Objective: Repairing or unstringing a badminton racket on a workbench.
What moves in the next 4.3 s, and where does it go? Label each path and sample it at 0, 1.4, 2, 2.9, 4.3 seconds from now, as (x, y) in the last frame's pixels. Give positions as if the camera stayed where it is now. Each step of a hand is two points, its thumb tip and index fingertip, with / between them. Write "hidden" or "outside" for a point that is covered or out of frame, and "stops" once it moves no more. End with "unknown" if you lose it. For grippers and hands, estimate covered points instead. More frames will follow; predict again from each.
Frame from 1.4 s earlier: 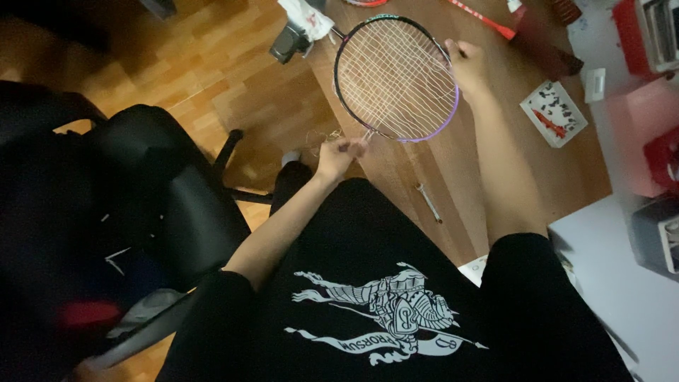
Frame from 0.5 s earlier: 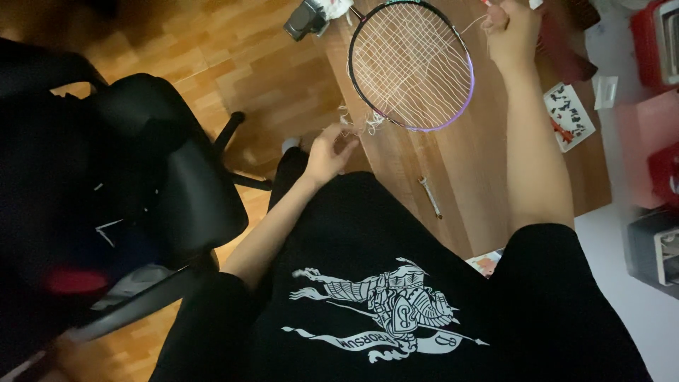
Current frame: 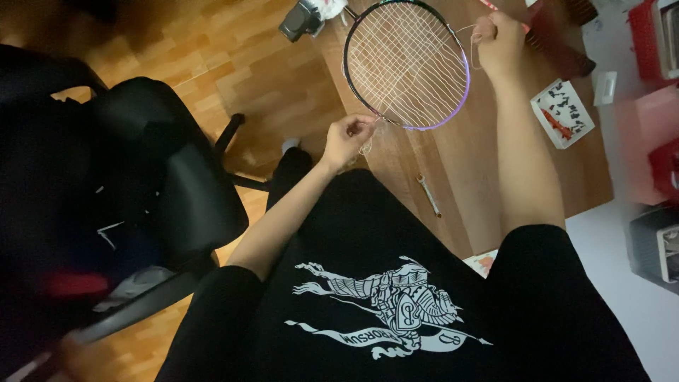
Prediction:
white racket string: (373, 127) (376, 136) (376, 141) (376, 141) (382, 145)
left hand: (373, 132)/(376, 125) (367, 135)/(371, 130) (372, 141)/(375, 140) (366, 147)/(367, 142) (375, 147)/(377, 145)
right hand: (487, 31)/(478, 28) (422, 128)/(421, 133) (374, 149)/(379, 142) (371, 151)/(380, 160) (383, 156)/(390, 153)

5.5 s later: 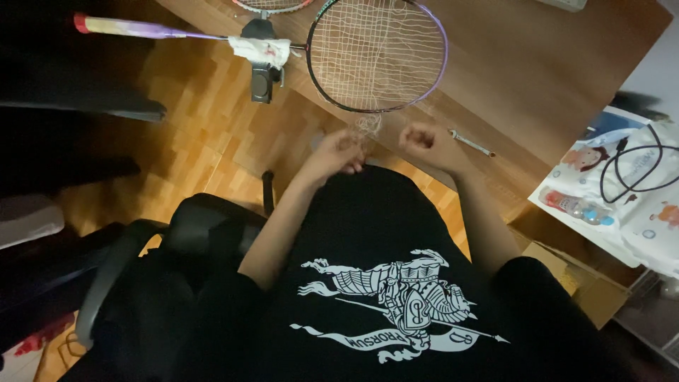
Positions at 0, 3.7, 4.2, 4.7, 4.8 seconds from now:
white racket string: (368, 125) (319, 151) (310, 136) (312, 158) (310, 148)
left hand: (358, 148)/(359, 133) (309, 144)/(311, 131) (286, 166)/(284, 153) (258, 191)/(262, 194) (257, 190)/(262, 189)

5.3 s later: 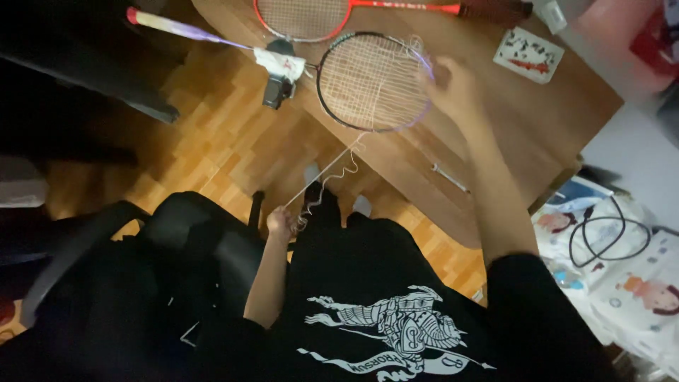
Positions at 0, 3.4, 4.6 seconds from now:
white racket string: (334, 170) (381, 165) (306, 183)
left hand: (282, 206)/(282, 209) (373, 218)/(378, 217) (301, 172)/(309, 183)
right hand: (423, 79)/(437, 63) outside (383, 160)/(384, 160)

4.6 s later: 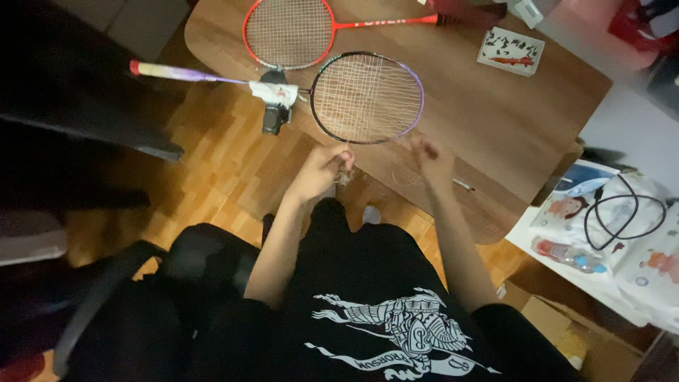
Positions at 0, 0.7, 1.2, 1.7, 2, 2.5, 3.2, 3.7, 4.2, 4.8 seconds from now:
white racket string: (345, 173) (351, 158) (353, 162) (349, 163) stops
left hand: (344, 160)/(353, 168) (340, 146)/(346, 151) (339, 145)/(345, 150) (338, 146)/(340, 154) (338, 147)/(340, 157) (335, 149)/(337, 158) (335, 150)/(339, 158) (334, 144)/(339, 156) (342, 147)/(344, 163) (343, 146)/(346, 161)
right hand: (414, 145)/(415, 145) (423, 57)/(420, 58) (428, 56)/(422, 56) (432, 50)/(427, 52) (422, 49)/(420, 50) (421, 57)/(413, 60) (419, 58)/(419, 53) (410, 106)/(412, 106) (401, 119)/(399, 122) (395, 117)/(394, 119)

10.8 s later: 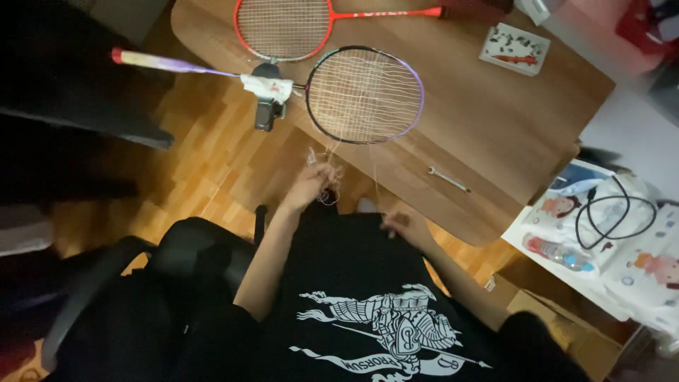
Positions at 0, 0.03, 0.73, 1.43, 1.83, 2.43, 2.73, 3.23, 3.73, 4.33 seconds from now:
white racket string: (331, 175) (333, 180) (358, 171) (361, 168) (352, 183) (405, 180) (360, 172) (359, 174) (296, 165) (309, 223)
left hand: (330, 170)/(336, 180) (332, 174)/(338, 182) (358, 177)/(365, 183) (361, 174)/(370, 183) (315, 162)/(328, 159) (314, 186)/(320, 194) (355, 208)/(354, 192) (332, 186)/(339, 198) (231, 180)/(234, 194) (164, 212)/(173, 229)
right hand: (385, 223)/(386, 218) (386, 229)/(387, 224) (430, 315)/(429, 313) (375, 171)/(369, 173) (388, 158)/(384, 162) (435, 167)/(429, 170) (390, 166)/(381, 164) (342, 169)/(332, 160) (510, 170)/(498, 170) (379, 162)/(368, 136)

